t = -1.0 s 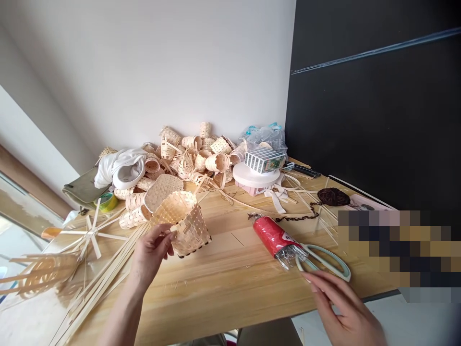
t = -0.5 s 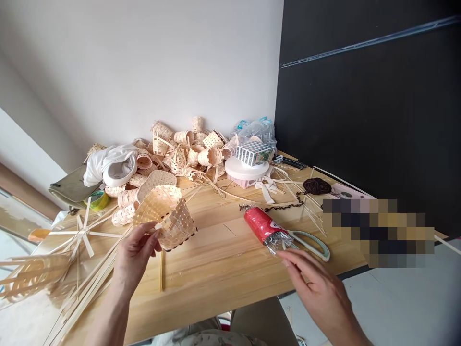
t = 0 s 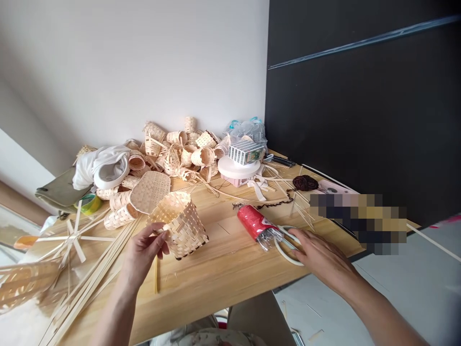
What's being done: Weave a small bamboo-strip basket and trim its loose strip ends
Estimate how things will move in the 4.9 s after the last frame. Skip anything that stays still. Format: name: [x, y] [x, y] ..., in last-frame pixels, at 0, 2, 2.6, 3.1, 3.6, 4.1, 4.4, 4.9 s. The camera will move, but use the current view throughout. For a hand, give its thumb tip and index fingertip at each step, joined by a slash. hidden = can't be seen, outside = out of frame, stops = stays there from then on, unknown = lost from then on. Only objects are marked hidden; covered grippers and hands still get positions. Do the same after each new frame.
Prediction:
red thread spool: [254, 223] [258, 240] [239, 230] [257, 234] [255, 240] [275, 263] [248, 258] [236, 243]
clear plastic wrapper with label: [264, 234] [260, 242] [250, 236] [251, 229] [249, 233] [267, 257] [243, 252] [236, 241]
left hand: [169, 232]/[166, 228] [252, 243]/[225, 203] [219, 218]/[229, 213] [230, 212]/[234, 205] [236, 217]/[238, 215] [244, 247]/[246, 235] [220, 221]/[223, 229] [223, 214]/[221, 224]
right hand: [297, 248]/[285, 235] [265, 243]/[255, 223] [281, 257]/[260, 249] [287, 258]/[276, 247] [285, 243]/[269, 235] [310, 292]/[286, 266] [291, 257]/[270, 260] [267, 274]/[258, 262]

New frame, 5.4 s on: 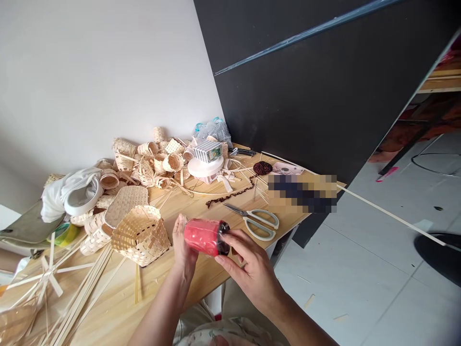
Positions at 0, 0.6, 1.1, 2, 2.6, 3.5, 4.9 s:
red thread spool: [206, 236] [222, 249] [220, 237] [214, 234] [238, 232] [246, 231] [232, 215]
clear plastic wrapper with label: [205, 236] [212, 244] [212, 235] [207, 232] [179, 232] [140, 197] [140, 197]
left hand: [183, 213]/[188, 225] [177, 213]/[182, 230] [195, 225]/[195, 234] [185, 209]/[186, 217] [176, 213]/[171, 210] [139, 206]/[145, 197] [186, 231]/[182, 235]
right hand: [217, 254]/[215, 246] [254, 255]/[239, 241] [244, 244]/[244, 240] [227, 246]/[237, 251] [253, 231]/[247, 223] [257, 222]/[252, 216] [236, 221]/[245, 225]

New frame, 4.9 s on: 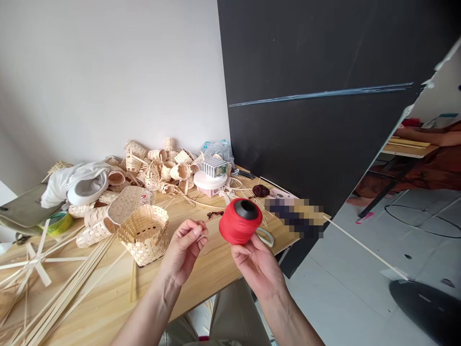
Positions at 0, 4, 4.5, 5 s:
red thread spool: [241, 221] [218, 214] [182, 220] [186, 214]
left hand: [203, 228]/[197, 232] [167, 274]/[172, 275] unknown
right hand: [244, 227]/[251, 232] [218, 201]/[219, 204] [184, 210]/[183, 212] [192, 207]/[192, 208]

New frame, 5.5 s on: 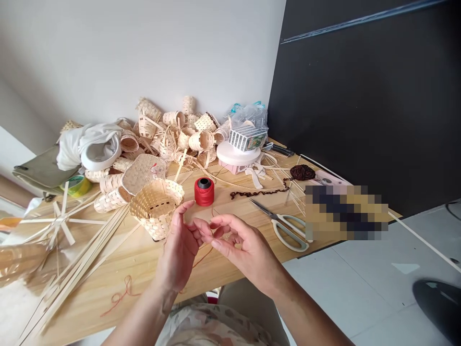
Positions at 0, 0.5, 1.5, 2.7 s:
left hand: [180, 212]/[196, 204] [176, 219]/[189, 207] [193, 241]/[198, 246] [220, 213]/[224, 219]
right hand: [211, 238]/[207, 226] [208, 227]/[200, 230] [223, 240]/[228, 250] outside

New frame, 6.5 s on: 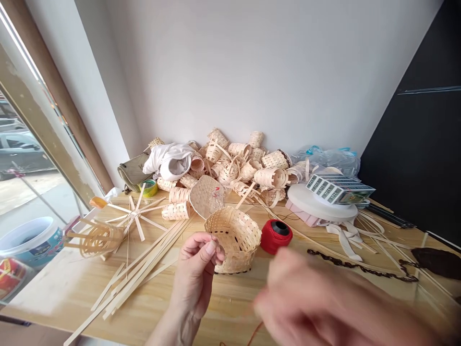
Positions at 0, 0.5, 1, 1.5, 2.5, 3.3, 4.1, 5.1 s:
thin sewing needle: [213, 238] [209, 233] [206, 232] [205, 234] stops

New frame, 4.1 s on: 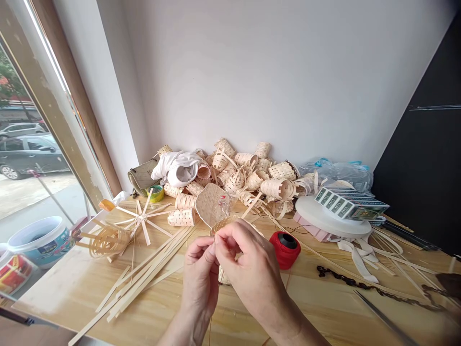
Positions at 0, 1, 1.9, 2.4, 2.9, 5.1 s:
thin sewing needle: [214, 240] [215, 242] [215, 244] [215, 243] [218, 244] [262, 269]
left hand: [220, 246]/[215, 243] [217, 247]/[215, 245] [219, 249]/[215, 246] [219, 248]/[217, 246] [222, 249]/[220, 247] [261, 278]/[258, 282]
right hand: [228, 238]/[220, 248] [228, 240]/[223, 251] [228, 240]/[223, 251] [225, 236]/[219, 247] [226, 236]/[216, 238] [295, 263]/[286, 265]

